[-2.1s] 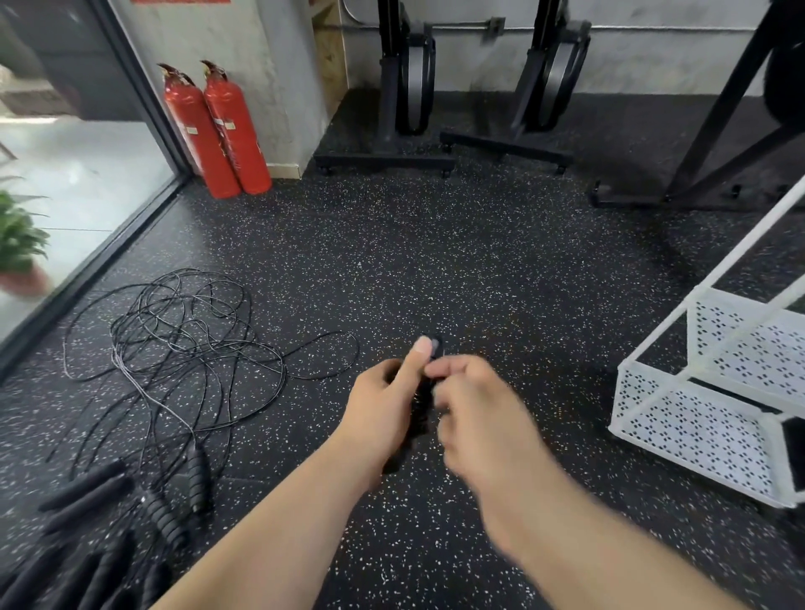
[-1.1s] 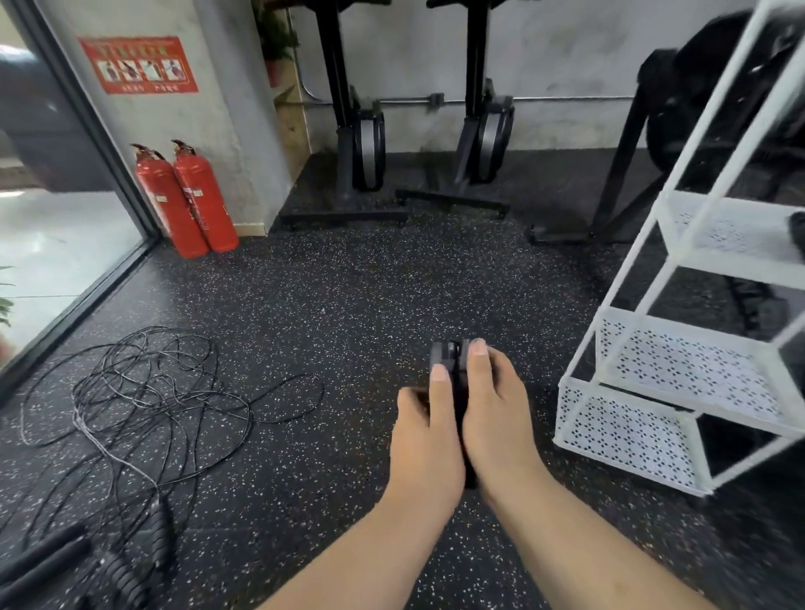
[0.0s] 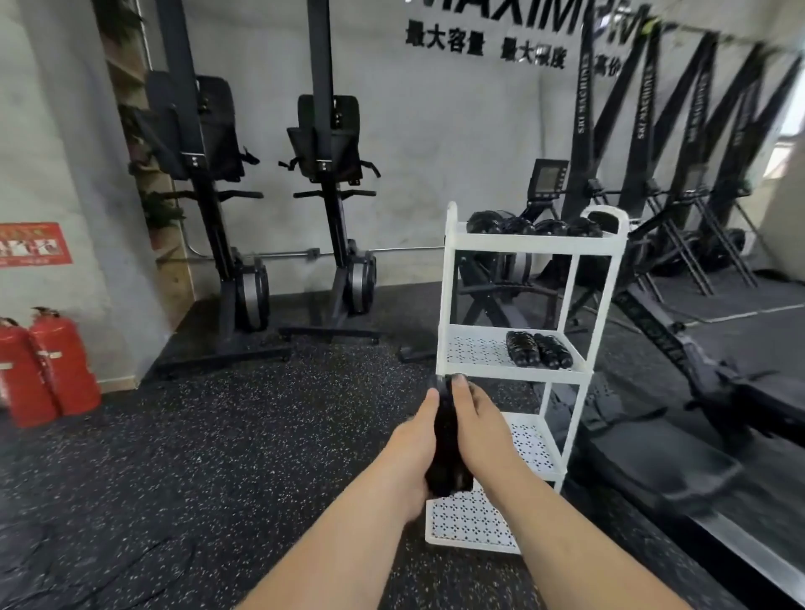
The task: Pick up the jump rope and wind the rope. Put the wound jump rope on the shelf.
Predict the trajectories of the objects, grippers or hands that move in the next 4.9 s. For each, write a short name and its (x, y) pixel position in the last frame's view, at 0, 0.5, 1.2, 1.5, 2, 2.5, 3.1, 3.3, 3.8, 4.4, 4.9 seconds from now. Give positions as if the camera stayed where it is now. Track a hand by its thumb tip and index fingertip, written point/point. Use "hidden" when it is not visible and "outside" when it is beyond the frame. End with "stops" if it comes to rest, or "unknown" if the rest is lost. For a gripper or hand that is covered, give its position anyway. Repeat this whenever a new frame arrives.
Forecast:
black jump rope: (447, 440) (469, 370) (498, 337) (492, 336) (492, 339) (495, 343) (495, 343) (495, 343) hidden hidden hidden
left hand: (439, 388)/(454, 418) (457, 358)/(468, 372) (475, 374)/(477, 346) (475, 387)/(477, 346) (472, 393)/(475, 351) (434, 393)/(431, 348) (262, 464)/(250, 399) (172, 504)/(161, 436) outside outside outside
right hand: (455, 371)/(446, 385) (460, 392)/(491, 348) (487, 350)/(508, 322) (485, 349)/(502, 320) (482, 352)/(499, 326) (454, 348)/(470, 327) (280, 425)/(300, 378) (201, 467)/(225, 414) outside/(51, 554) outside outside

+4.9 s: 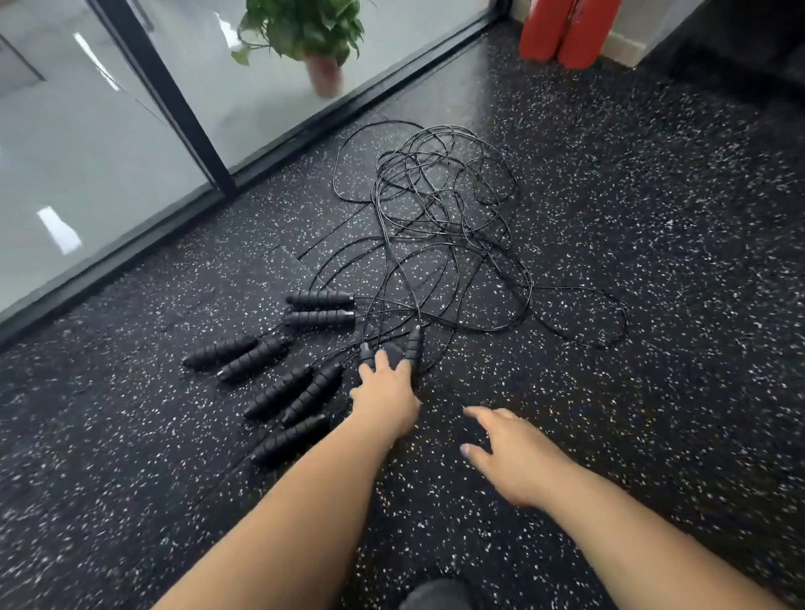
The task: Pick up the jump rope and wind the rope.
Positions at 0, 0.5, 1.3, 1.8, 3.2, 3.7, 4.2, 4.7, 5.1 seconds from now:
black jump rope: (392, 353) (399, 353) (568, 252) hidden hidden hidden outside outside outside
left hand: (414, 398)/(402, 369) (414, 379)/(392, 371) (577, 282)/(539, 275) unknown
right hand: (464, 440)/(466, 402) (466, 440)/(465, 410) (661, 436)/(651, 381) unknown

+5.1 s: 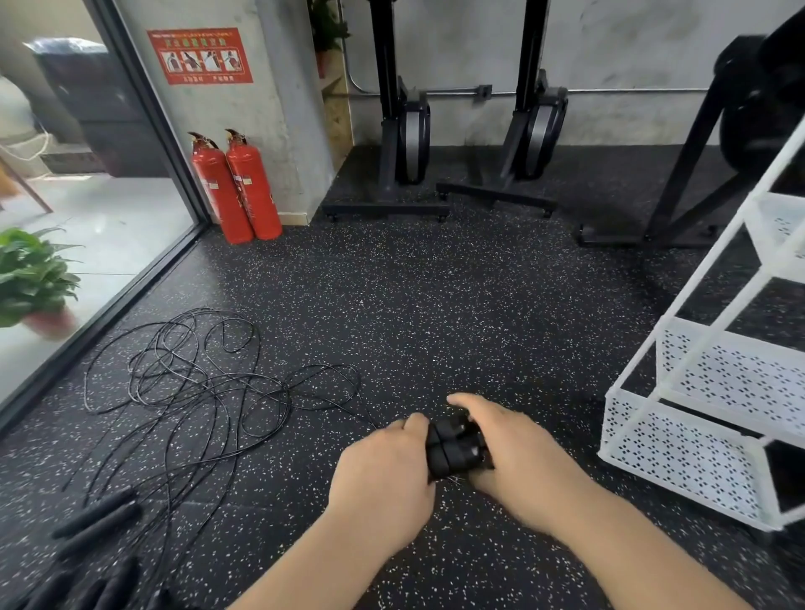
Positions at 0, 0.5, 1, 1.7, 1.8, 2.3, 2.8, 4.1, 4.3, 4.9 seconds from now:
black jump rope: (450, 448) (332, 365) (428, 431) (346, 378) (368, 388) (401, 419) (434, 427) (443, 430) (385, 390) (445, 430)
left hand: (430, 460)/(427, 432) (379, 371)/(365, 356) (470, 435)/(466, 424) (385, 369)/(389, 340) (406, 384)/(408, 352) (429, 414)/(421, 389) (471, 427)/(472, 395) (481, 432)/(481, 400) (420, 381)/(418, 350) (482, 434)/(483, 405)
right hand: (470, 467)/(447, 392) (510, 368)/(502, 384) (467, 443)/(455, 456) (509, 363)/(504, 384) (528, 349)/(517, 371) (507, 368)/(493, 382) (476, 399)/(467, 418) (473, 417)/(470, 432) (486, 396)/(486, 420) (470, 416)/(464, 424)

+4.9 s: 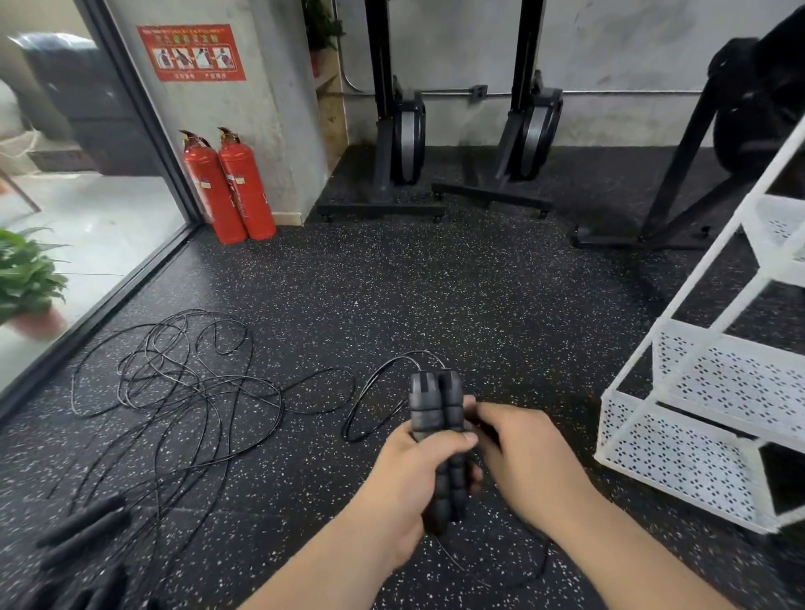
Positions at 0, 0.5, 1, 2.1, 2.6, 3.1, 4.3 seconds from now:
black jump rope: (440, 438) (339, 380) (436, 439) (350, 383) (403, 413) (428, 427) (406, 419)
left hand: (479, 442)/(480, 411) (374, 369)/(367, 342) (474, 435)/(480, 404) (382, 369)/(380, 345) (434, 402)/(441, 377) (416, 440)/(415, 405) (429, 368)/(435, 383)
right hand: (466, 423)/(460, 431) (500, 385)/(497, 400) (466, 428)/(457, 429) (477, 420)/(485, 442) (467, 428)/(470, 440) (498, 419)/(517, 399) (452, 401)/(439, 374)

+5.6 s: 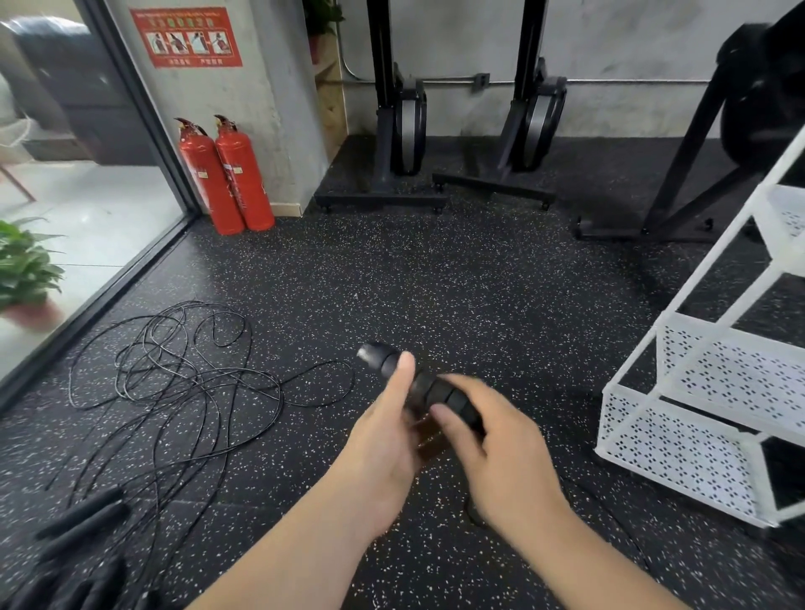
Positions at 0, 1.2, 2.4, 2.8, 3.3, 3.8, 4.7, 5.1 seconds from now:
black jump rope: (425, 390) (430, 419) (459, 501) (482, 472) (397, 393) (424, 466) (499, 453) (455, 399)
left hand: (418, 357)/(445, 378) (419, 449)/(407, 424) (422, 506)/(434, 480) (463, 489)/(462, 457) (400, 421)/(384, 407) (410, 484)/(405, 449) (518, 501)/(485, 417) (472, 436)/(443, 382)
right hand: (439, 409)/(436, 380) (488, 377)/(463, 409) (465, 444)/(455, 437) (490, 408)/(483, 425) (428, 452)/(433, 472) (438, 453)/(438, 445) (498, 398)/(504, 419) (480, 395)/(473, 423)

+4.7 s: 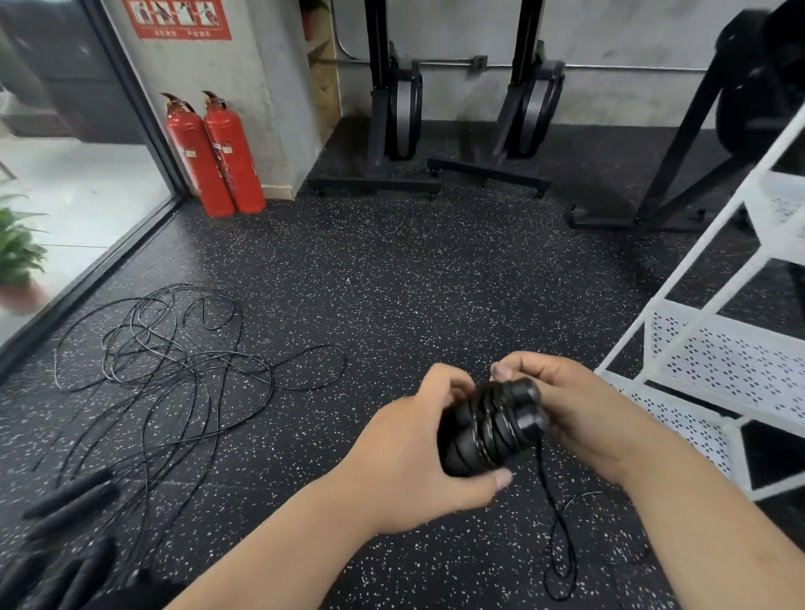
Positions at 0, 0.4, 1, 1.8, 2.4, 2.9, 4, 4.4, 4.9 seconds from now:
black jump rope: (487, 430) (445, 378) (395, 381) (481, 462) (448, 376) (402, 378) (476, 449) (462, 460) (464, 379)
left hand: (505, 476)/(474, 395) (461, 414)/(433, 362) (403, 411)/(378, 372) (464, 490)/(468, 431) (455, 420)/(426, 365) (404, 407)/(387, 357) (446, 480)/(461, 423) (433, 479)/(459, 433) (452, 420)/(440, 375)
right hand: (488, 377)/(493, 398) (470, 376)/(462, 403) (442, 418)/(454, 429) (470, 412)/(488, 409) (475, 386)/(481, 424) (442, 413)/(443, 417) (479, 384)/(505, 413) (462, 403)/(490, 422) (475, 400)/(461, 420)

